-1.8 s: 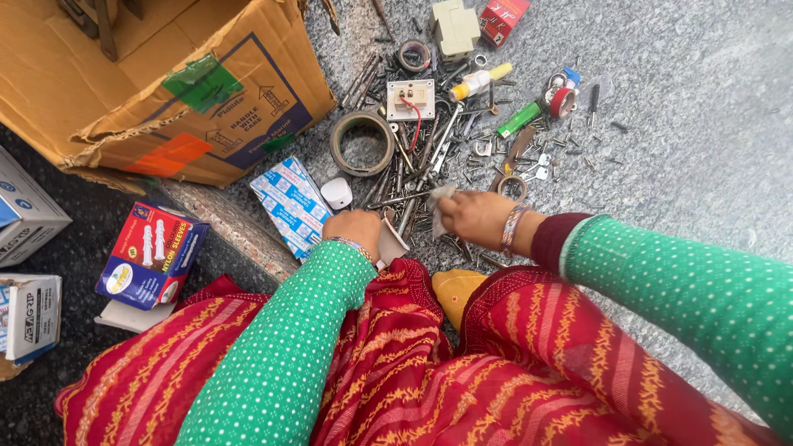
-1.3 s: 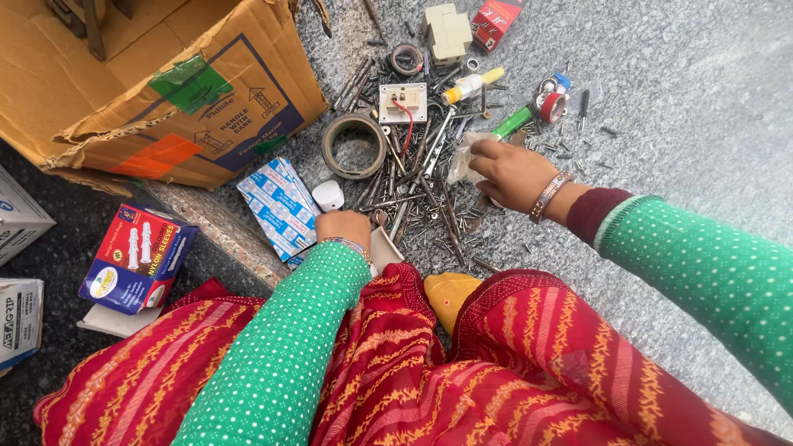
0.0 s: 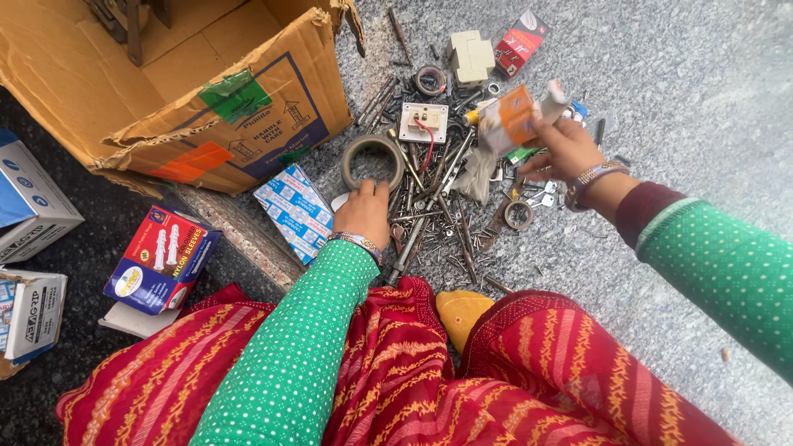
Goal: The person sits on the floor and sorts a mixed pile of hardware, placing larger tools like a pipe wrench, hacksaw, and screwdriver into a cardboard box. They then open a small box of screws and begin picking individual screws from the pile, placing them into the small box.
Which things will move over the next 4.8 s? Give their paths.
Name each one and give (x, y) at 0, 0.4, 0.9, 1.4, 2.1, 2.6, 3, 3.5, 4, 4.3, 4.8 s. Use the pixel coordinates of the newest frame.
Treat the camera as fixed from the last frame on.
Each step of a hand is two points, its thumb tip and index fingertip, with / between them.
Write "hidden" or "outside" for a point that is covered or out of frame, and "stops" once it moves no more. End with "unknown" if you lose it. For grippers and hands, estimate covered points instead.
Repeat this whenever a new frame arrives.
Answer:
large dark tape roll: (373, 164) (366, 160) (370, 121) outside outside outside outside stops
small black tape roll: (430, 82) (430, 82) (430, 82) (430, 82) (430, 82) (430, 82) (430, 82) (430, 82) (430, 82) (430, 82) (436, 60)
small orange and white carton: (514, 119) (528, 142) stops
left hand: (378, 215)/(380, 189) (370, 185)/(373, 187) (382, 170)/(384, 167) (61, 63)/(33, 22) (134, 92)/(64, 40) (128, 81)/(65, 37) (126, 77)/(62, 31) (148, 75)/(87, 27) (318, 69)/outside (375, 97)/(379, 39) (384, 101)/(383, 42)
right hand: (534, 121)/(529, 133) (464, 206)/(461, 163) (406, 181)/(407, 144) (288, 81)/(293, 9) outside (200, 2)/outside (198, 24)/outside outside outside (452, 55)/(455, 51) (416, 94)/(431, 85)

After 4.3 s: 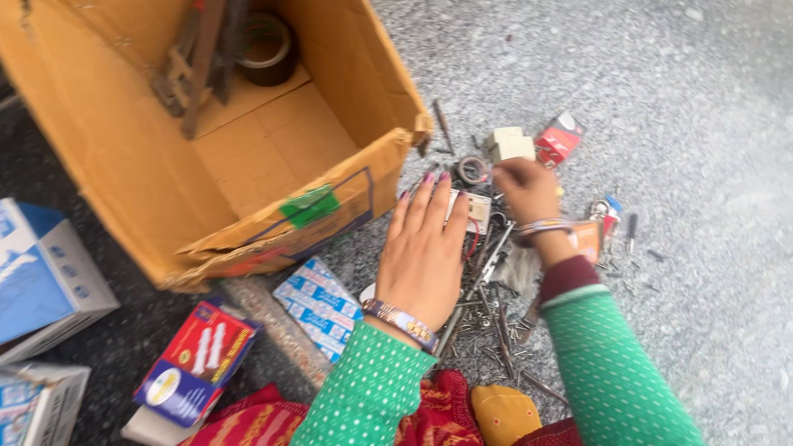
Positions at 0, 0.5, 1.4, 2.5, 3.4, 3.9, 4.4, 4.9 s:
small black tape roll: (472, 171) (477, 170) (225, 67) hidden hidden hidden hidden hidden
small black tape roll with pale core: (562, 319) (562, 319) (562, 319) (562, 319) (526, 309) (485, 240) (235, 68) (221, 40)
left hand: (452, 241)/(459, 191) (462, 247)/(465, 196) (244, 256)/(177, 200) (270, 227)/(219, 174) (446, 263)/(443, 209) (441, 248)/(437, 185) (209, 237)/(165, 177) (180, 240)/(135, 193)
right hand: (497, 173)/(498, 168) (455, 197)/(468, 188) (242, 99)/(253, 83) (267, 54)/(264, 23) (523, 333)/(537, 318) (495, 271)/(500, 259) (280, 112)/(277, 92) (248, 64)/(239, 46)

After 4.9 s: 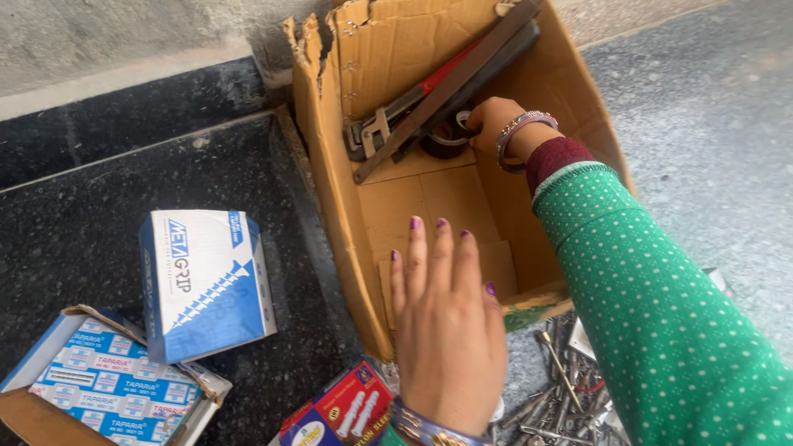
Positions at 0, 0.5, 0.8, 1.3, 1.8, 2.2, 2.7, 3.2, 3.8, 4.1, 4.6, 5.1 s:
small red tape roll: (710, 408) (710, 408) (710, 408) (710, 408) (710, 408) (703, 407) (719, 409) (704, 353) (550, 185) (479, 133) (462, 131) (450, 129)
left hand: (485, 284)/(459, 233) (490, 279)/(467, 224) (492, 280)/(475, 224) (611, 371)/(632, 315) outside/(682, 429) outside/(685, 438) outside/(679, 411) (600, 378)/(627, 317) (461, 312)/(443, 256) (463, 312)/(435, 254) unknown
right hand: (475, 144)/(470, 128) (463, 139)/(471, 115) (481, 148)/(482, 123) (732, 341)/(724, 311) outside/(701, 421) (670, 411)/(675, 391) (695, 411)/(694, 398) (683, 372)/(679, 355) (569, 218)/(547, 201) (489, 158)/(473, 140) (454, 156)/(450, 122) (469, 182)/(459, 153)

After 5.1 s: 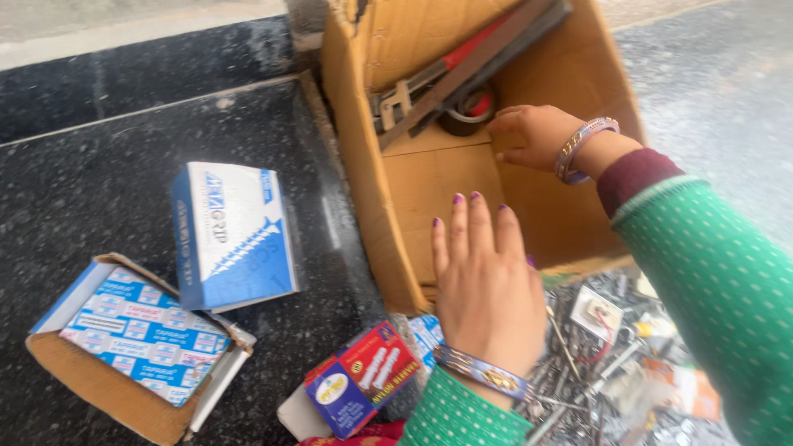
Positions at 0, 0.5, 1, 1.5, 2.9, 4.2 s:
small orange and white carton: (680, 389) (680, 389) (680, 389) (680, 389) (680, 389) (699, 427)
crumpled clear plastic bag: (632, 399) (632, 399) (632, 399) (632, 399) (616, 385) hidden
pile of screws, nails and drill bits: (576, 378) (576, 378) (576, 378) (576, 378) (546, 387) (553, 359)
left hand: (526, 260)/(498, 206) (644, 364)/(655, 302) (634, 413)/(658, 373) (618, 409)/(645, 370) (551, 397)/(557, 359) (527, 382)/(526, 342)
right hand: (503, 160)/(493, 130) (692, 353)/(675, 303) (673, 434)/(668, 392) (648, 433)/(642, 390) outside/(589, 419) (595, 438)/(576, 378)

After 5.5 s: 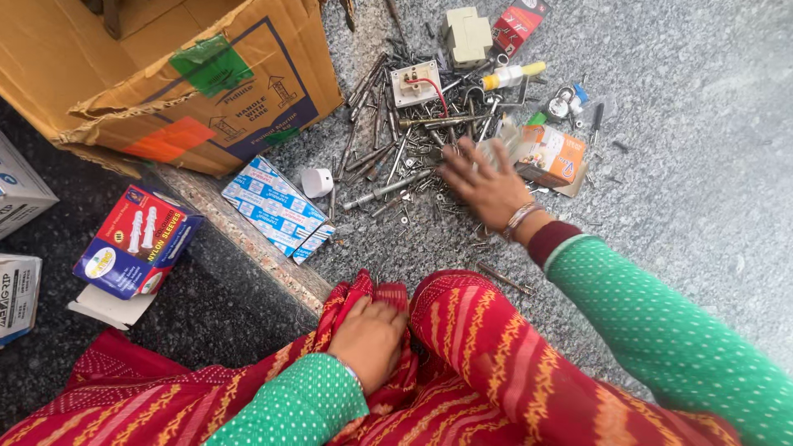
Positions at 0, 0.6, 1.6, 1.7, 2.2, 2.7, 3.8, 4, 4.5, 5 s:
blue and white Metagrip screw box: (20, 186) (20, 186) (20, 186) (20, 186) (20, 186) outside (289, 262) (343, 231) (405, 213) (387, 204)
pile of screws, nails and drill bits: (421, 142) (424, 147) (427, 129) (422, 131) (433, 125) stops
left hand: (399, 340)/(402, 316) (389, 296)/(383, 297) (319, 260)/(314, 238) (274, 249)/(261, 220) outside outside outside/(26, 272) (59, 186)/(162, 181) (413, 244)/(368, 179) (352, 233)/(352, 209)
right hand: (470, 199)/(437, 169) (477, 312)/(445, 285) (401, 232)/(384, 194) (371, 229)/(349, 183) (268, 228)/(206, 186) (261, 272)/(189, 250) (342, 283)/(314, 254) (402, 249)/(395, 217) (446, 238)/(458, 190) (431, 233)/(427, 191)

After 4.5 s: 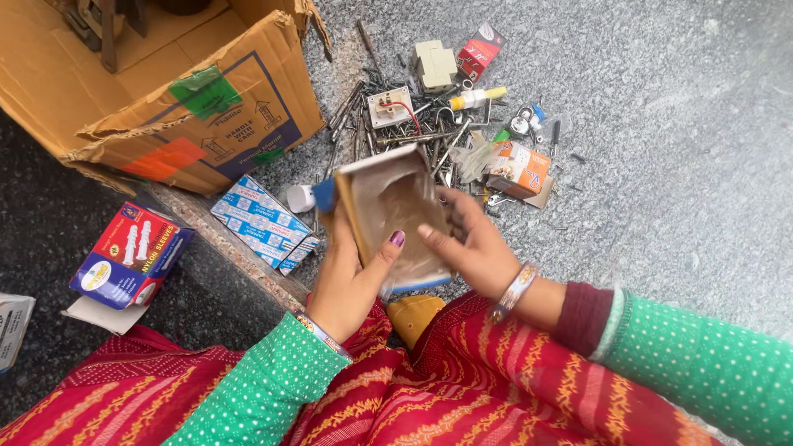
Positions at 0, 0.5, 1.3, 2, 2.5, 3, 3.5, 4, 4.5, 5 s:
blue and white Metagrip screw box: (390, 221) (366, 217) (251, 168) (270, 160) (401, 174) (568, 194) (675, 144) (671, 182) (703, 181) (703, 181)
pile of screws, nails and drill bits: (415, 130) (415, 130) (415, 130) (412, 149) stops
left hand: (396, 235)/(355, 184) (343, 236)/(343, 216) (227, 192)/(214, 169) (250, 187)/(240, 170) (352, 205)/(365, 167) (488, 221)/(507, 198) (505, 219)/(521, 176) (513, 210)/(524, 177) (582, 362)/(606, 365) (570, 348)/(591, 345)
right hand: (427, 233)/(435, 193) (413, 230)/(408, 196) (317, 215)/(306, 211) (399, 213)/(365, 210) (426, 212)/(421, 142) (510, 231)/(509, 191) (675, 180)/(681, 171) (656, 217)/(678, 217) (533, 343)/(509, 308) (530, 305)/(512, 265)

